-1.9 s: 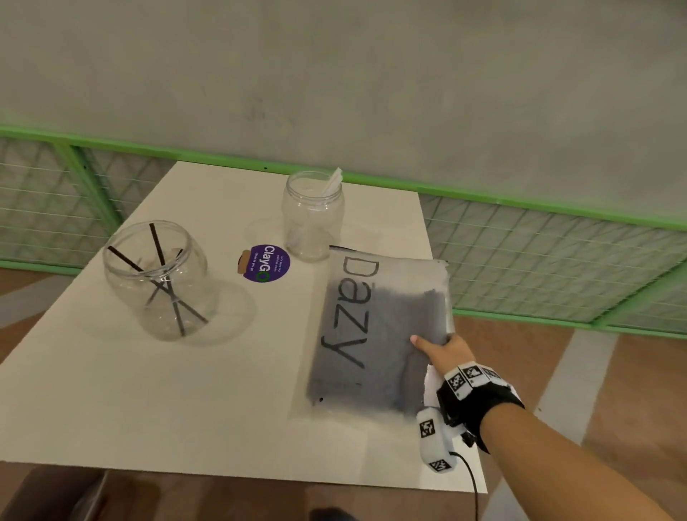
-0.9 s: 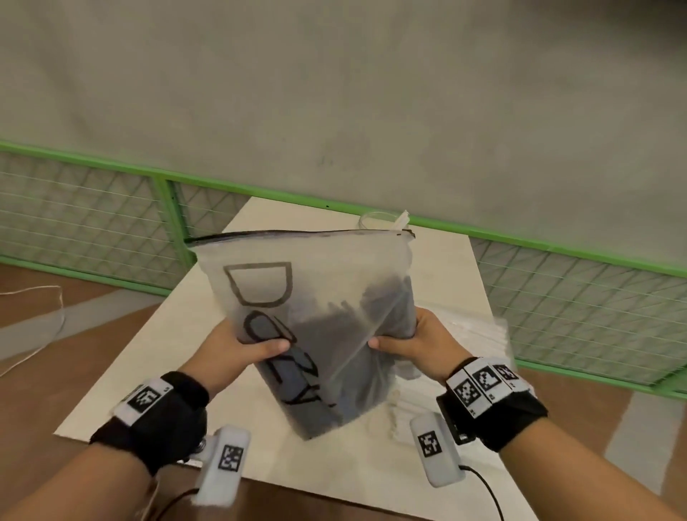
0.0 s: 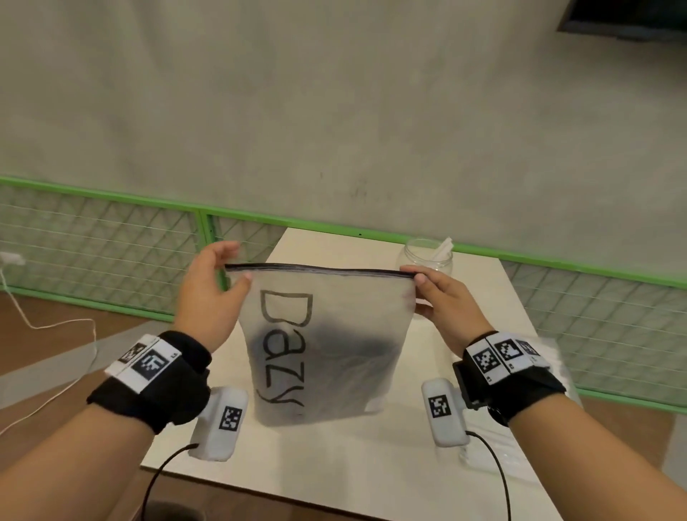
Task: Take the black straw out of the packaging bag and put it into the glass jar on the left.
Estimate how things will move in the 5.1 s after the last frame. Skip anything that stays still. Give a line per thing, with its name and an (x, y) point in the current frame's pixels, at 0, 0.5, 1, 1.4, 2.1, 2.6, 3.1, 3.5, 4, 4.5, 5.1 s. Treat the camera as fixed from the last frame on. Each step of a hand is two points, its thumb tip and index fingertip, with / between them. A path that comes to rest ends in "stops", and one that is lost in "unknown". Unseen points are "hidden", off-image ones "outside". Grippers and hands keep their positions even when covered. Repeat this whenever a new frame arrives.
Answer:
frosted Dazy zip bag of black straws: (322, 342) (338, 344) (355, 336) (347, 336) (350, 337) (350, 352) (355, 364) (356, 370) (349, 369) (361, 374) (362, 380)
left hand: (250, 273)/(244, 247) (411, 268)/(407, 266) (297, 265)/(297, 266) (245, 274)/(247, 276) (339, 296)/(339, 299) (360, 330)/(342, 343) (355, 387)/(342, 377) (326, 386)/(338, 368) (357, 384)/(347, 379) (393, 391)/(372, 322) (375, 398)/(378, 313)
right hand: (414, 276)/(399, 270) (416, 273)/(414, 276) (436, 258)/(437, 265) (438, 256)/(435, 262) (413, 286)/(415, 267) (412, 324)/(418, 326) (397, 356)/(391, 340) (403, 379)/(406, 370) (389, 388)/(399, 385) (389, 392)/(402, 394) (395, 386)/(388, 322)

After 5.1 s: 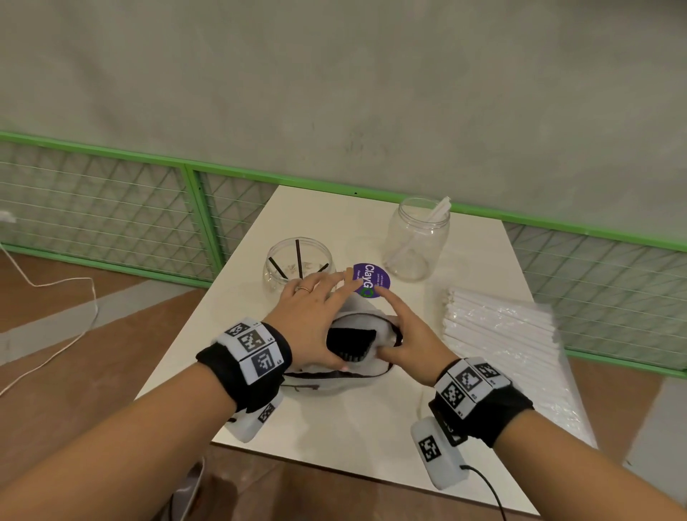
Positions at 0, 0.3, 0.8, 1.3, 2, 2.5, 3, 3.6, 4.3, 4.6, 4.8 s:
frosted Dazy zip bag of black straws: (340, 346) (334, 345) (339, 346) (334, 347) (319, 360) (326, 360) (329, 362) (328, 363) (312, 365) (303, 371) (304, 370)
left hand: (353, 365)/(360, 277) (354, 348)/(355, 288) (352, 306)/(347, 312) (324, 303)/(320, 307) (290, 320)/(297, 324) (278, 335)/(288, 329) (279, 355)/(289, 346) (312, 365)/(306, 316) (272, 352)/(291, 332) (247, 357)/(259, 342) (253, 359)/(247, 311)
right hand: (375, 352)/(371, 287) (386, 330)/(372, 291) (401, 329)/(391, 311) (363, 366)/(368, 315) (350, 371)/(347, 316) (344, 356)/(353, 325) (351, 368)/(358, 333) (353, 359)/(358, 315) (326, 367)/(335, 322) (340, 360)/(337, 341) (345, 355)/(337, 333)

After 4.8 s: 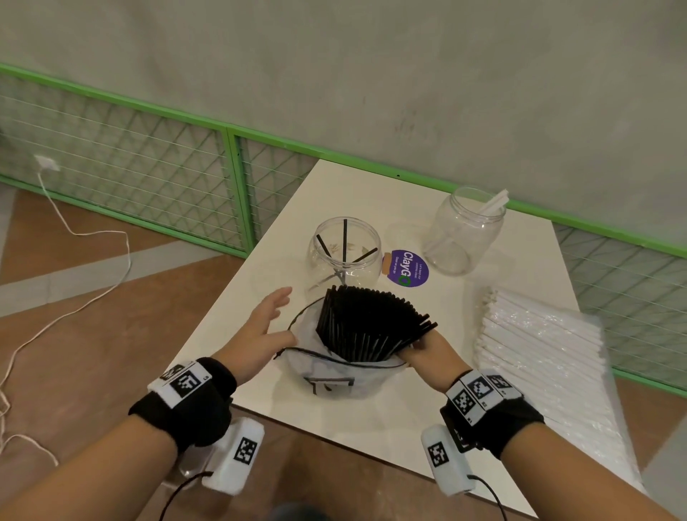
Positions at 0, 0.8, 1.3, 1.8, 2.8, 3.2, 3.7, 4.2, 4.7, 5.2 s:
frosted Dazy zip bag of black straws: (348, 354) (334, 348) (315, 349) (311, 344) (297, 340) (293, 339) (286, 333) (284, 332) (283, 336) (284, 341)
bunch of black straws: hidden hidden hidden (364, 290) (394, 236) (429, 176) (360, 222) (350, 250) stops
left hand: (301, 337)/(295, 288) (324, 338)/(304, 308) (303, 330)/(291, 304) (296, 341)/(286, 293) (277, 333)/(272, 295) (271, 331)/(266, 301) (260, 330)/(252, 301) (256, 329)/(249, 300) (257, 331)/(248, 306) (265, 334)/(258, 310)
right hand: (389, 344)/(382, 321) (376, 332)/(363, 312) (337, 344)/(348, 307) (335, 290)/(357, 273) (395, 199)/(386, 197) (444, 132)/(439, 130) (358, 190)/(356, 194) (366, 203)/(378, 187) (306, 327)/(317, 277) (300, 321)/(308, 284)

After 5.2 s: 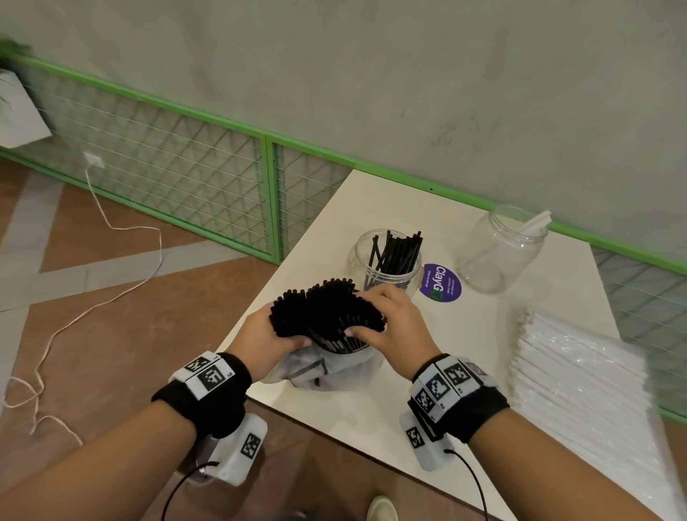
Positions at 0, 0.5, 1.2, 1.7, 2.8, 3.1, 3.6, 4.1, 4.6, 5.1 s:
bunch of black straws: hidden (369, 321) (377, 320) (404, 280) (462, 183) (456, 193) (523, 151) (403, 231) (390, 262) hidden
left hand: (307, 340)/(300, 316) (307, 341)/(297, 313) (304, 339)/(298, 320) (300, 334)/(294, 316) (298, 329)/(288, 309) (297, 328)/(288, 308) (295, 329)/(287, 312) (294, 331)/(287, 311) stops
right hand: (344, 329)/(352, 293) (348, 325)/(354, 309) (357, 328)/(358, 320) (394, 263)/(388, 264) (470, 141)/(474, 138) (460, 155)/(463, 151) (533, 115)/(538, 112) (390, 203)/(394, 203) (410, 219)/(419, 204) (373, 248)/(395, 213)

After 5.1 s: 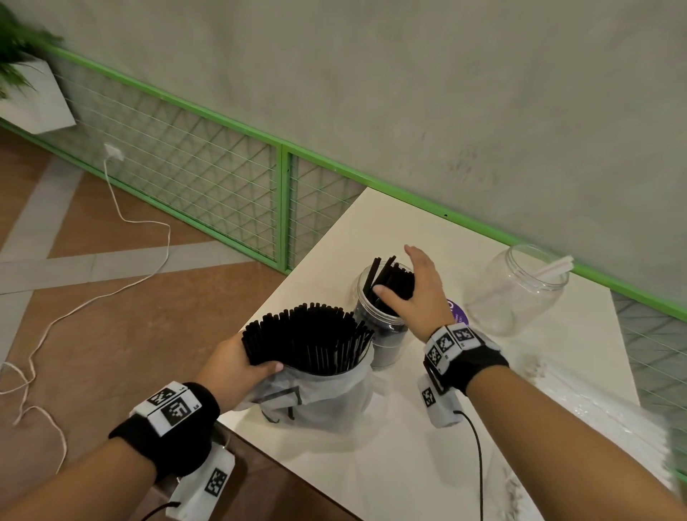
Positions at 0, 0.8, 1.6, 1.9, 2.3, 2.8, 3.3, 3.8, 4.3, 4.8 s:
frosted Dazy zip bag of black straws: (313, 378) (315, 377) (312, 387) (309, 392) (319, 392) (320, 400) (320, 396) (325, 390) (322, 389) (321, 384)
bunch of black straws: hidden hidden hidden hidden (360, 359) (370, 353) (417, 331) (482, 268) (412, 264) (386, 291)
left hand: (280, 362)/(273, 339) (281, 361)/(275, 341) (283, 368)/(279, 348) (283, 371)/(280, 350) (301, 378)/(294, 335) (324, 384)/(325, 325) (317, 365)/(322, 324) (314, 360)/(311, 302) (311, 358)/(307, 301) (308, 353)/(306, 299)
right hand: (377, 284)/(404, 247) (390, 267)/(392, 253) (327, 364)/(359, 310) (313, 388)/(342, 330) (327, 374)/(339, 344) (337, 361)/(345, 351) (402, 296)/(403, 302) (494, 222)/(508, 229) (404, 226)/(414, 226) (411, 298)/(414, 298)

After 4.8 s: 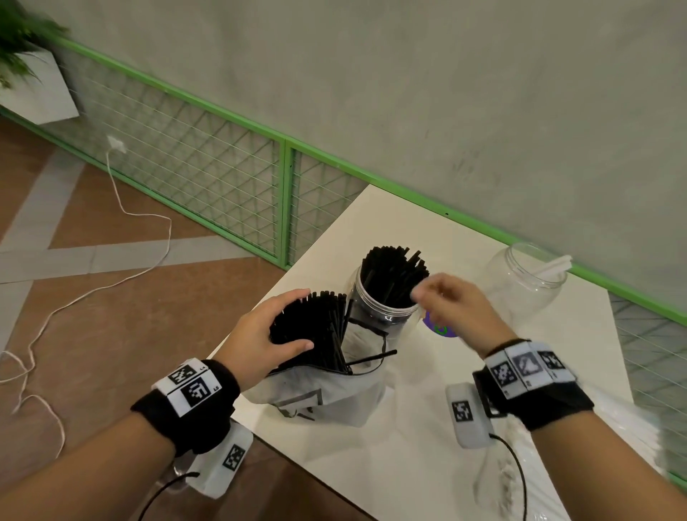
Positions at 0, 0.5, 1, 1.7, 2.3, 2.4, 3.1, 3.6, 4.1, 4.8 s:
bunch of black straws: hidden hidden hidden hidden (360, 327) (369, 322) (406, 314) (444, 248) (391, 282) hidden
left hand: (309, 342)/(309, 289) (310, 345)/(310, 292) (310, 343)/(309, 291) (307, 341)/(306, 291) (299, 342)/(302, 293) (298, 342)/(302, 294) (300, 343)/(306, 297) (300, 336)/(310, 298) (306, 332)/(310, 297) (303, 329)/(306, 292)
right hand: (412, 290)/(415, 291) (358, 291)/(359, 280) (319, 357)/(347, 286) (336, 382)/(336, 313) (333, 326)/(339, 324) (348, 314)/(352, 317) (387, 304)/(382, 311) (429, 228)/(429, 230) (418, 249)/(435, 233) (363, 270)/(377, 241)

